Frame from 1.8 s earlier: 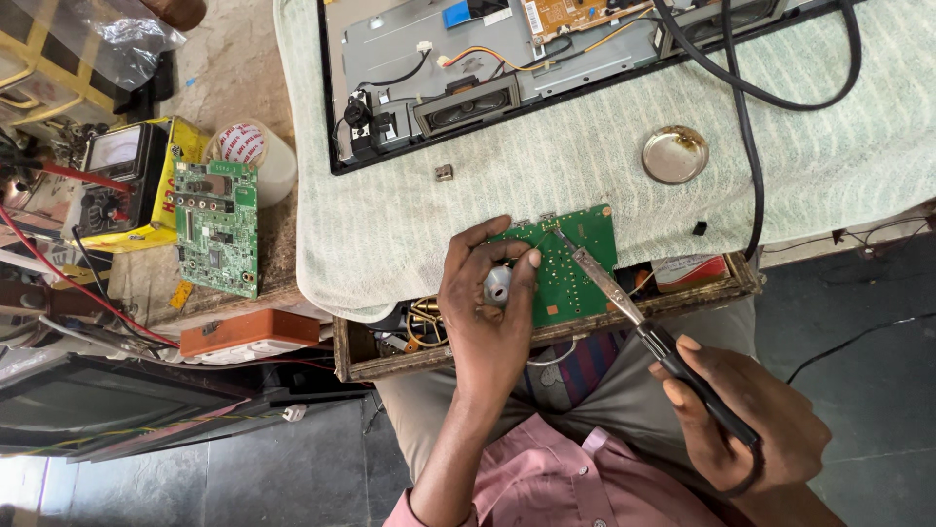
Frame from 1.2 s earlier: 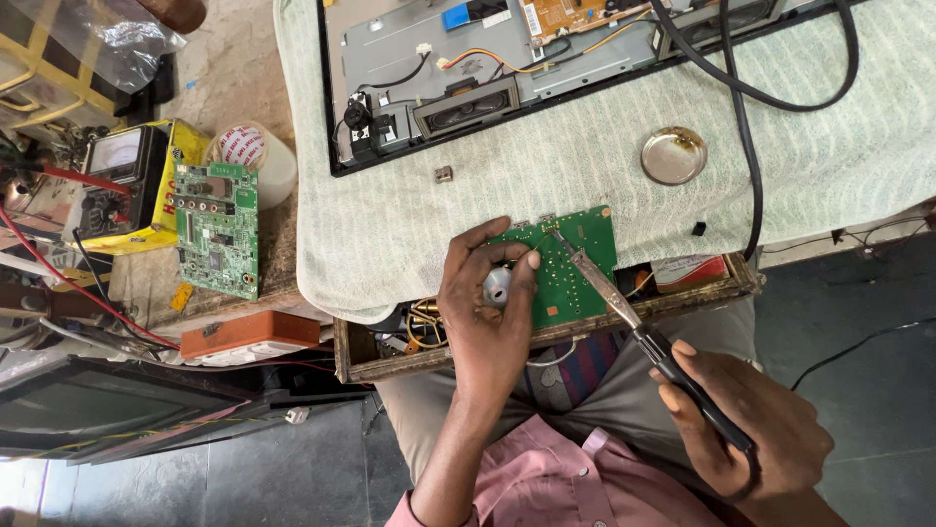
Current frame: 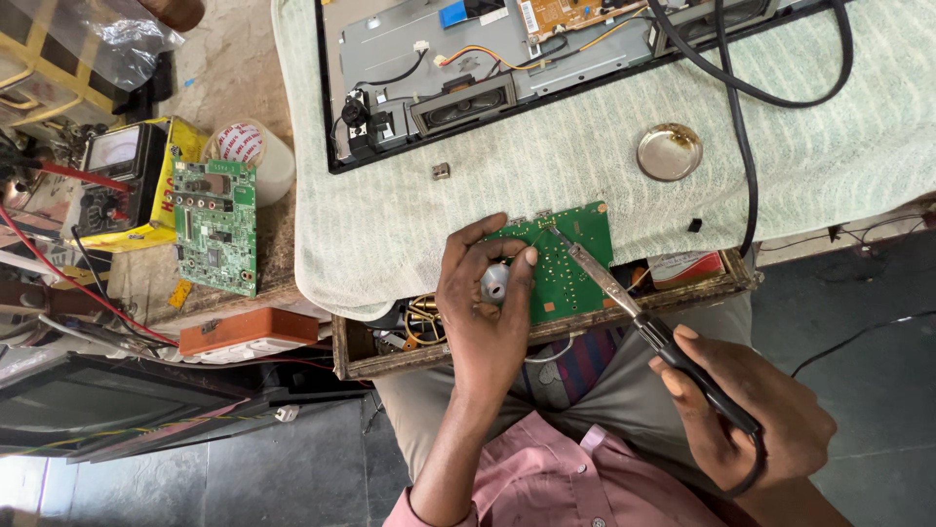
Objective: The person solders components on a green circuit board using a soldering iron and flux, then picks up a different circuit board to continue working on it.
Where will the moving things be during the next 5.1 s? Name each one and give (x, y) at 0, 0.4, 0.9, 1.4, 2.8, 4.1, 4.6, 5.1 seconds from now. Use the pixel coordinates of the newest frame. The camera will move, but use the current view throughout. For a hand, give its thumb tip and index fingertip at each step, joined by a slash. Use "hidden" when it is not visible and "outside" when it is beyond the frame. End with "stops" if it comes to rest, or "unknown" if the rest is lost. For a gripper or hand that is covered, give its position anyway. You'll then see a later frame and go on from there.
soldering iron with black handle: (646, 322) (647, 325) (633, 340) (635, 338) (649, 325) (653, 323) (659, 324) (727, 175)
small white spool of solder wire: (494, 281) (494, 280) (496, 282) (497, 280) (494, 283) (495, 282) (490, 285) (415, 297)
left hand: (528, 256)/(523, 250) (528, 256)/(522, 249) (526, 255)/(521, 248) (526, 255)/(520, 246) (525, 256)/(520, 249) (527, 256)/(520, 251) (522, 258)/(517, 252) (470, 276)/(387, 238)
right hand: (672, 361)/(690, 326) (673, 364)/(690, 330) (651, 387)/(673, 353) (658, 384)/(675, 349) (678, 361)/(691, 325) (682, 362)/(694, 326) (711, 365)/(714, 325) (850, 93)/(813, 117)

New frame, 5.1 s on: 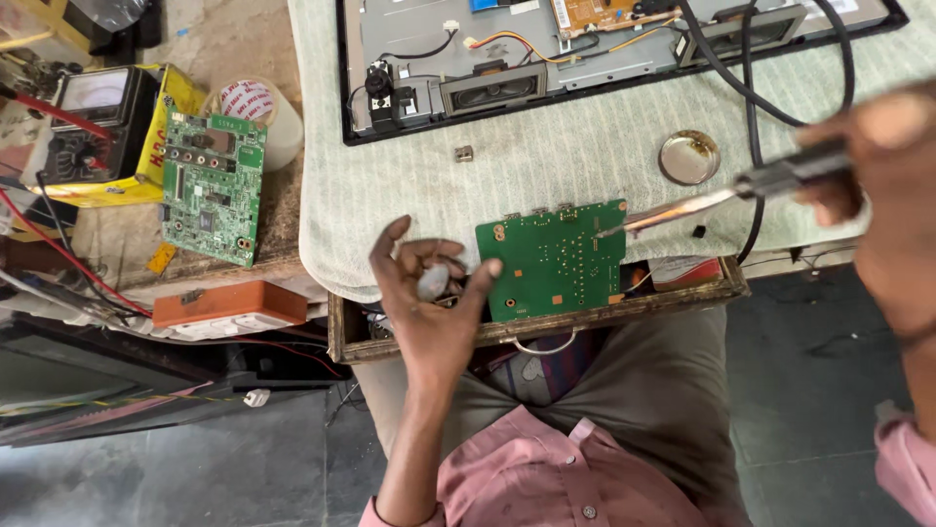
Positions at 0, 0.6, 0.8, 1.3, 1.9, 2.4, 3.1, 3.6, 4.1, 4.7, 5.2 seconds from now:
soldering iron with black handle: (739, 189) (633, 134) (626, 133) (629, 145) (615, 125) (655, 127) (614, 133) (622, 129) (619, 133) (799, 194) (770, 278)
small white spool of solder wire: (433, 283) (449, 294) (450, 293) (450, 295) (453, 293) (454, 295) (457, 294) (456, 295) (456, 294) (451, 298) (487, 306)
left hand: (491, 265)/(409, 219) (499, 278)/(420, 228) (498, 277)/(421, 228) (498, 277)/(419, 229) (501, 275)/(423, 227) (502, 277)/(425, 229) (503, 276)/(427, 228) (504, 277)/(427, 228) (504, 278)/(427, 229) (494, 273)/(427, 238) (513, 271)/(507, 266)
right hand: (861, 123)/(819, 143) (654, 37)/(677, 91) (636, 37)/(664, 88) (625, 75)/(658, 112) (617, 53)/(641, 83) (667, 32)/(674, 71) (612, 67)/(652, 101) (629, 53)/(651, 83) (621, 67)/(659, 97) (900, 161)/(880, 156) (845, 325)/(837, 285)

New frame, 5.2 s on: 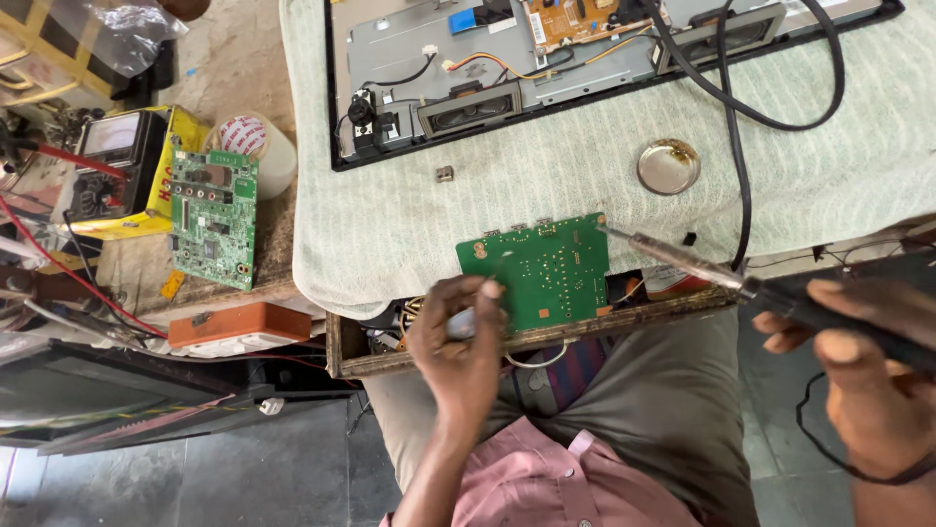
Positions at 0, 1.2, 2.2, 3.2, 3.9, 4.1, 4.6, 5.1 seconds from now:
soldering iron with black handle: (753, 288) (672, 315) (680, 279) (690, 254) stops
small white spool of solder wire: (462, 322) (506, 298) (509, 296) stops
left hand: (487, 287)/(483, 282) (536, 261)/(527, 260) (543, 269)/(495, 221) (549, 268)/(512, 218) (551, 269)/(514, 217) (551, 269)/(514, 218) (551, 269)/(512, 218) (552, 271)/(514, 229)
right hand: (829, 337)/(821, 295) (703, 352)/(715, 314) (721, 309)/(720, 279) (743, 275)/(723, 241) (741, 292)/(719, 245) (742, 293)/(718, 241) (750, 298)/(723, 243) (742, 294)/(714, 238)

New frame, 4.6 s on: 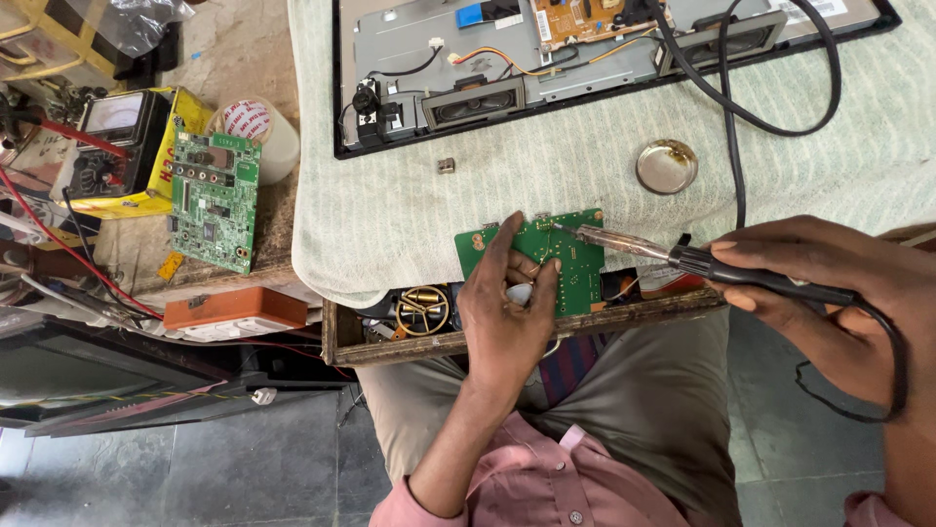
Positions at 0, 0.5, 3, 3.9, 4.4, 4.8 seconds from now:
soldering iron with black handle: (690, 261) (686, 258) (759, 254) (720, 255) (708, 258) (708, 254)
small white spool of solder wire: (518, 294) (517, 295) (422, 352) (535, 279) stops
left hand: (553, 266)/(516, 213) (554, 267)/(519, 225) (458, 317)/(444, 314) (564, 241)/(558, 242) (561, 242)/(556, 245) (553, 240)/(549, 240)
right hand: (749, 299)/(724, 244) (742, 295)/(716, 239) (783, 290)/(781, 257) (766, 280)/(768, 243) (754, 282)/(756, 242) (752, 277)/(752, 242)

